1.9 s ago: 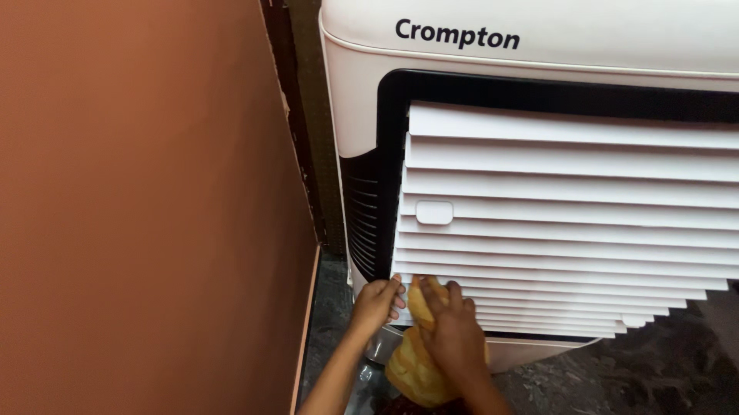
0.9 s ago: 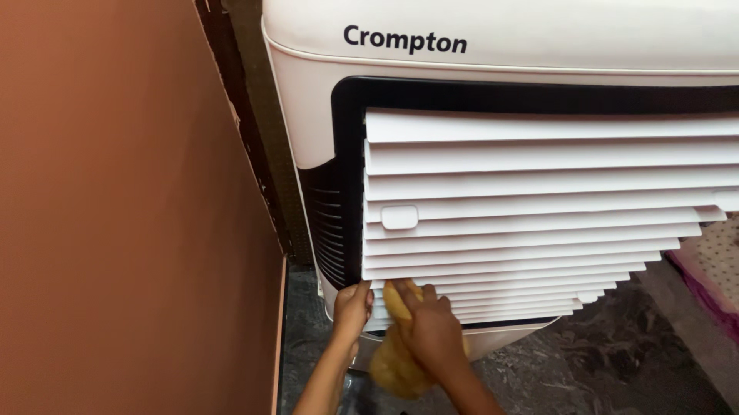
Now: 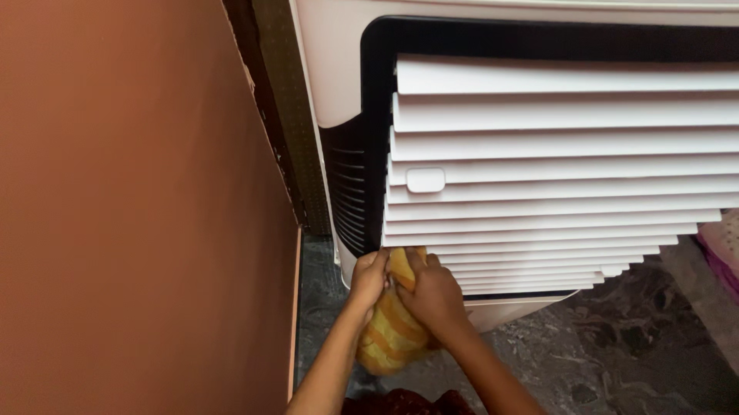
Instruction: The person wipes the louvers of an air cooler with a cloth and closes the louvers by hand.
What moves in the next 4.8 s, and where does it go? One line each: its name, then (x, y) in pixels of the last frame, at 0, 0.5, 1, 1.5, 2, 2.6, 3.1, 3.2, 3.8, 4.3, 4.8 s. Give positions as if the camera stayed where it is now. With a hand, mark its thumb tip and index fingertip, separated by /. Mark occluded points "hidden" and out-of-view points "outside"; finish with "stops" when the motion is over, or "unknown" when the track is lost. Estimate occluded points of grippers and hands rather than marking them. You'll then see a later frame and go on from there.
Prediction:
yellow striped cloth: (393, 317) (428, 310) (486, 315) (535, 315) (590, 312) (607, 314) (524, 314) (516, 312) (426, 320) (391, 320) (431, 321)
left hand: (384, 247)/(393, 267) (381, 250)/(385, 274) (373, 258)/(387, 277) (424, 258)/(436, 268) (452, 274)/(460, 277) (410, 301)/(411, 294) (369, 306)/(373, 299) (364, 308)/(368, 302) (335, 314)/(342, 307) (333, 308)/(341, 302) (364, 299)/(357, 277)
right hand: (399, 287)/(410, 246) (423, 283)/(435, 248) (486, 288)/(491, 249) (532, 286)/(540, 247) (595, 278)/(604, 240) (619, 271)/(646, 233) (539, 274)/(571, 241) (531, 275)/(565, 245) (429, 283)/(456, 245) (389, 303)/(388, 261) (438, 288)/(448, 255)

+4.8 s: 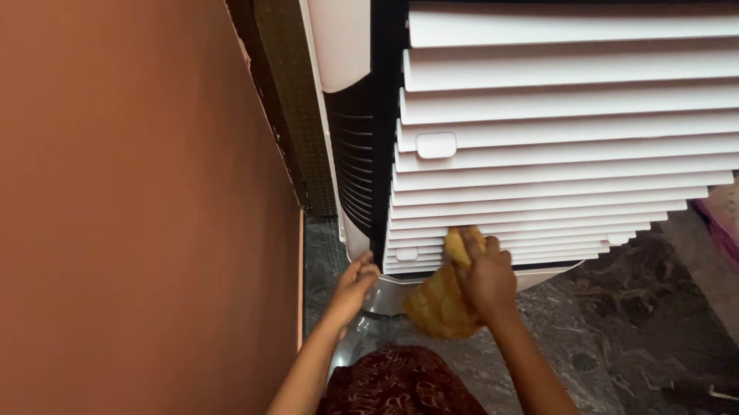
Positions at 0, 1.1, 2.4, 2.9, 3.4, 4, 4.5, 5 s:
yellow striped cloth: (445, 294) (451, 287) (465, 298) (514, 283) (538, 288) (531, 294) (581, 284) (591, 284)
left hand: (377, 274)/(369, 251) (401, 282)/(386, 245) (444, 282)/(437, 238) (463, 273)/(456, 237) (473, 272)/(468, 235) (481, 261)/(473, 227) stops
right hand: (451, 262)/(462, 229) (445, 268)/(450, 231) (469, 272)/(470, 232) (502, 269)/(513, 231) (536, 262)/(543, 230) (543, 270)/(544, 224) (566, 260)/(571, 222) (589, 258)/(592, 220)

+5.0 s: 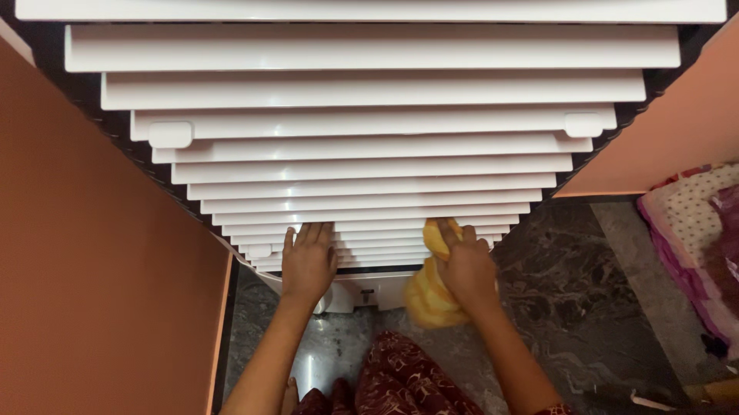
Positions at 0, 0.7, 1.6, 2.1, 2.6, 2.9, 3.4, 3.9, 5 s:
yellow striped cloth: (436, 282) (462, 281) (421, 280) (471, 284) (388, 283) (367, 287) (315, 291) (258, 307) (350, 294)
left hand: (332, 252)/(328, 223) (334, 253)/(330, 223) (327, 256)/(325, 224) (327, 258)/(326, 226) (280, 288)/(274, 242) (251, 278)/(242, 233) (244, 272)/(245, 230) (230, 268)/(250, 228) (226, 273)/(249, 228)
right hand: (438, 257)/(442, 219) (476, 246)/(493, 214) (426, 250)/(444, 222) (486, 247)/(510, 216) (403, 246)/(429, 217) (377, 251)/(401, 223) (321, 258)/(344, 223) (266, 292)/(259, 250) (354, 263)/(368, 231)

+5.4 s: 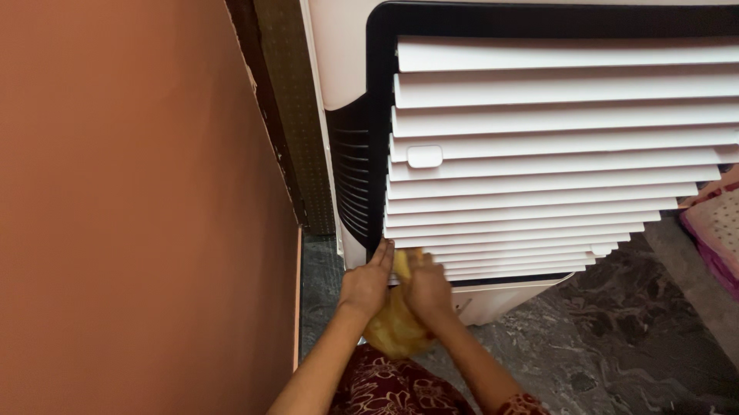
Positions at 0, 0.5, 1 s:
yellow striped cloth: (400, 314) (433, 300) (441, 311)
left hand: (372, 281)/(386, 240) (375, 282)/(387, 239) (410, 300)/(410, 269)
right hand: (398, 276)/(415, 254) (432, 274)/(435, 244) (442, 280)/(445, 244)

